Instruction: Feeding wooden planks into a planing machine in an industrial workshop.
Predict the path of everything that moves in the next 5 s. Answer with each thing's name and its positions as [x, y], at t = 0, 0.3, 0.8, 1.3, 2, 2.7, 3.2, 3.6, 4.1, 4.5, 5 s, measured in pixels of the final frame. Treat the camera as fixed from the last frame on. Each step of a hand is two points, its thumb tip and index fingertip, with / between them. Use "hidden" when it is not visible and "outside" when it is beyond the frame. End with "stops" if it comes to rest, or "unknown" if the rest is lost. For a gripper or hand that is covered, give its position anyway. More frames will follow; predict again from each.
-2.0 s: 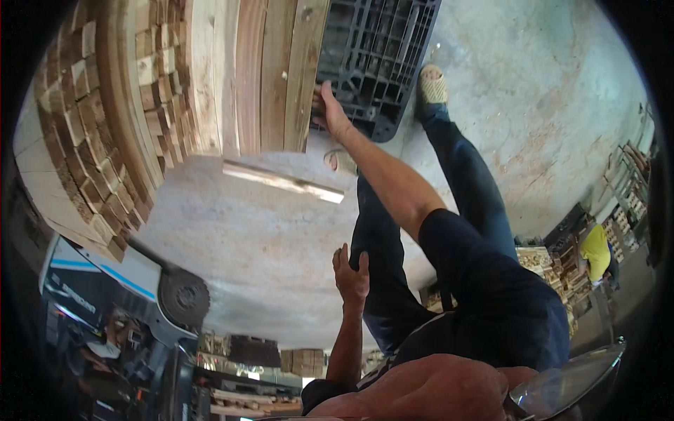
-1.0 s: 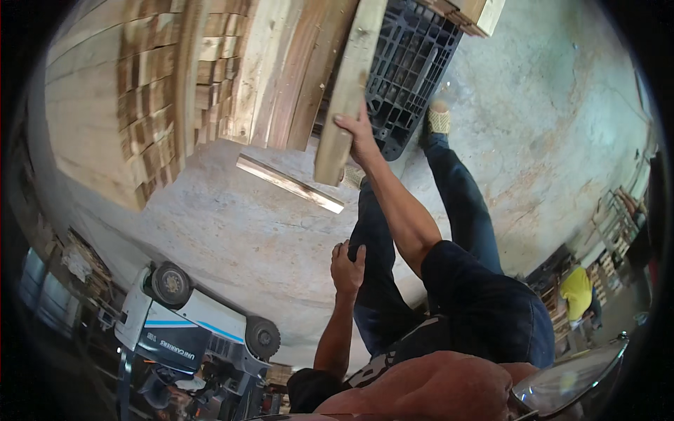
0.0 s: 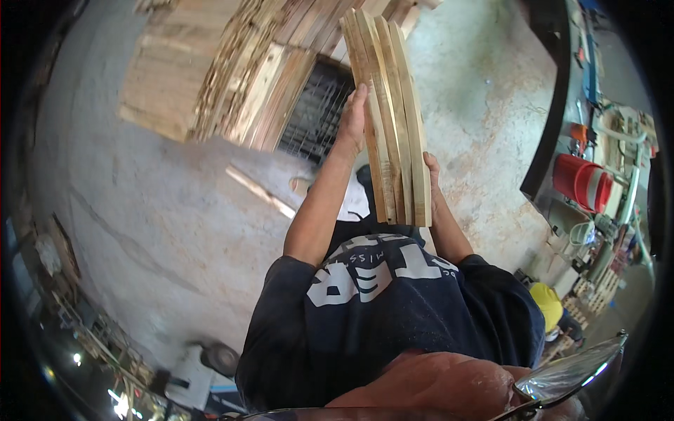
bundle of wooden planks: [390, 118] [495, 73] [527, 49] outside hidden hidden hidden hidden hidden hidden hidden
left hand: [359, 84]/[376, 87] [489, 35]/[482, 40] [494, 9]/[514, 15] outside unknown
right hand: [427, 152]/[394, 150] [503, 140]/[478, 116] [517, 110]/[544, 75] [539, 33]/[540, 3] unknown

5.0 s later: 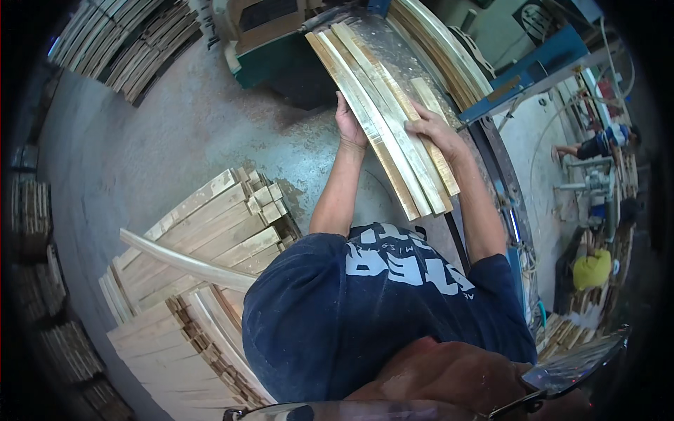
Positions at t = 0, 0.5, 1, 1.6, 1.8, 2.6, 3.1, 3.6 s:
bundle of wooden planks: [386, 116] [421, 120] [422, 124] [440, 108] [448, 82] outside outside outside
left hand: [338, 91]/[364, 78] [390, 91]/[411, 88] [393, 99]/[416, 94] [398, 91]/[419, 85] [410, 77]/[427, 72] [493, 4]/outside outside outside
right hand: [406, 126]/[405, 98] [431, 136]/[435, 111] [432, 141]/[438, 116] [445, 148]/[448, 116] [425, 136]/[451, 98] [476, 13]/outside [532, 11]/[536, 3] [512, 12]/[506, 9]

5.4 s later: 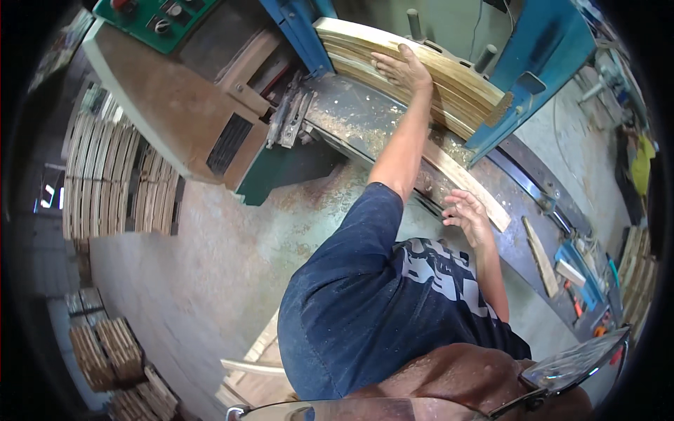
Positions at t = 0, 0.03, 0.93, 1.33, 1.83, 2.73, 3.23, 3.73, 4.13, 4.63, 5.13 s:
bundle of wooden planks: [419, 69] [423, 68] [545, 141] hidden hidden hidden hidden hidden hidden hidden hidden
left hand: [397, 44]/[366, 56] [403, 43]/[371, 55] [422, 285]/[416, 274] [457, 347]/[450, 338] [563, 380]/[562, 375] [546, 383]/[547, 379] [557, 369]/[557, 364] [555, 382]/[555, 380] [548, 385]/[542, 390] [541, 399]/[536, 402] [540, 400]/[537, 402]
right hand: [457, 203]/[452, 191] [462, 203]/[456, 191] [446, 376]/[431, 376] outside [524, 371]/[517, 374] [513, 375]/[509, 376] [517, 382]/[511, 381] [529, 394]/[526, 390] [517, 399]/[515, 395] [501, 397]/[500, 394] [501, 401]/[499, 395]

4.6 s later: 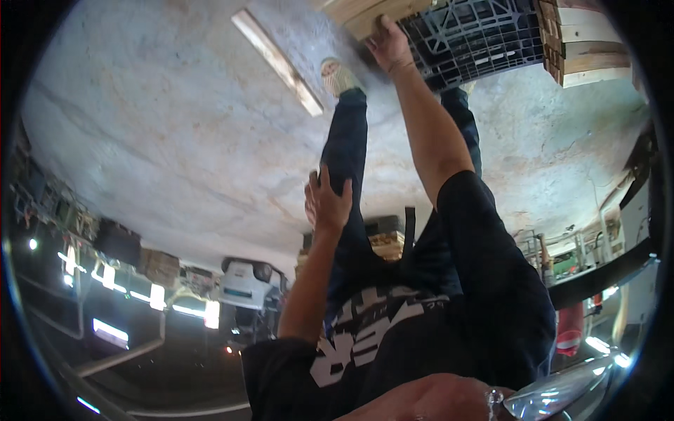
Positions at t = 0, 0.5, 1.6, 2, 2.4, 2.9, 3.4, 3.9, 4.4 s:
bundle of wooden planks: [388, 11] [400, 1] [515, 241] [571, 359] [601, 355] [620, 335] hidden hidden hidden
left hand: [346, 183]/[320, 165] [332, 182]/[311, 167] [412, 161]/[433, 152] [601, 364]/[617, 328] unknown
right hand: [381, 18]/[374, 14] [372, 15]/[376, 10] [514, 262]/[487, 232] [534, 334]/[528, 325] [549, 362]/[568, 336] [577, 338]/[599, 338] unknown

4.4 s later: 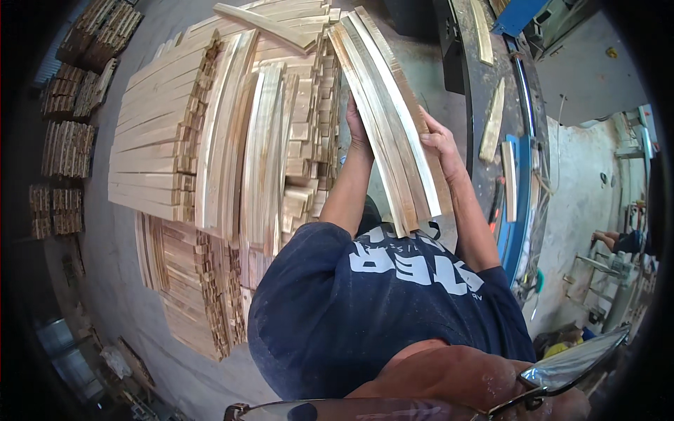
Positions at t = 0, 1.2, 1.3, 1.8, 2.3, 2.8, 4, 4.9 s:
bundle of wooden planks: [392, 121] outside outside hidden hidden outside outside outside
left hand: [351, 90]/[380, 79] outside outside unknown
right hand: [426, 138]/[418, 109] outside outside unknown

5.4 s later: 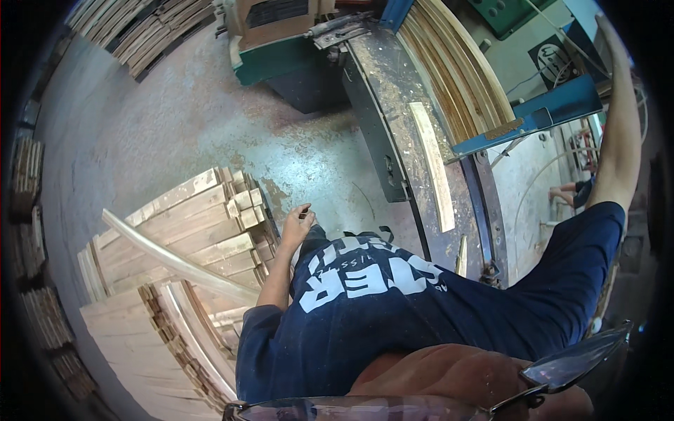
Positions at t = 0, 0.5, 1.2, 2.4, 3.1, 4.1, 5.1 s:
bundle of wooden planks: hidden hidden hidden [316, 413] [316, 413] [322, 417] outside
left hand: [313, 215]/[310, 206] [322, 292]/[314, 282] [361, 394]/[362, 390] outside/[398, 415] outside outside outside

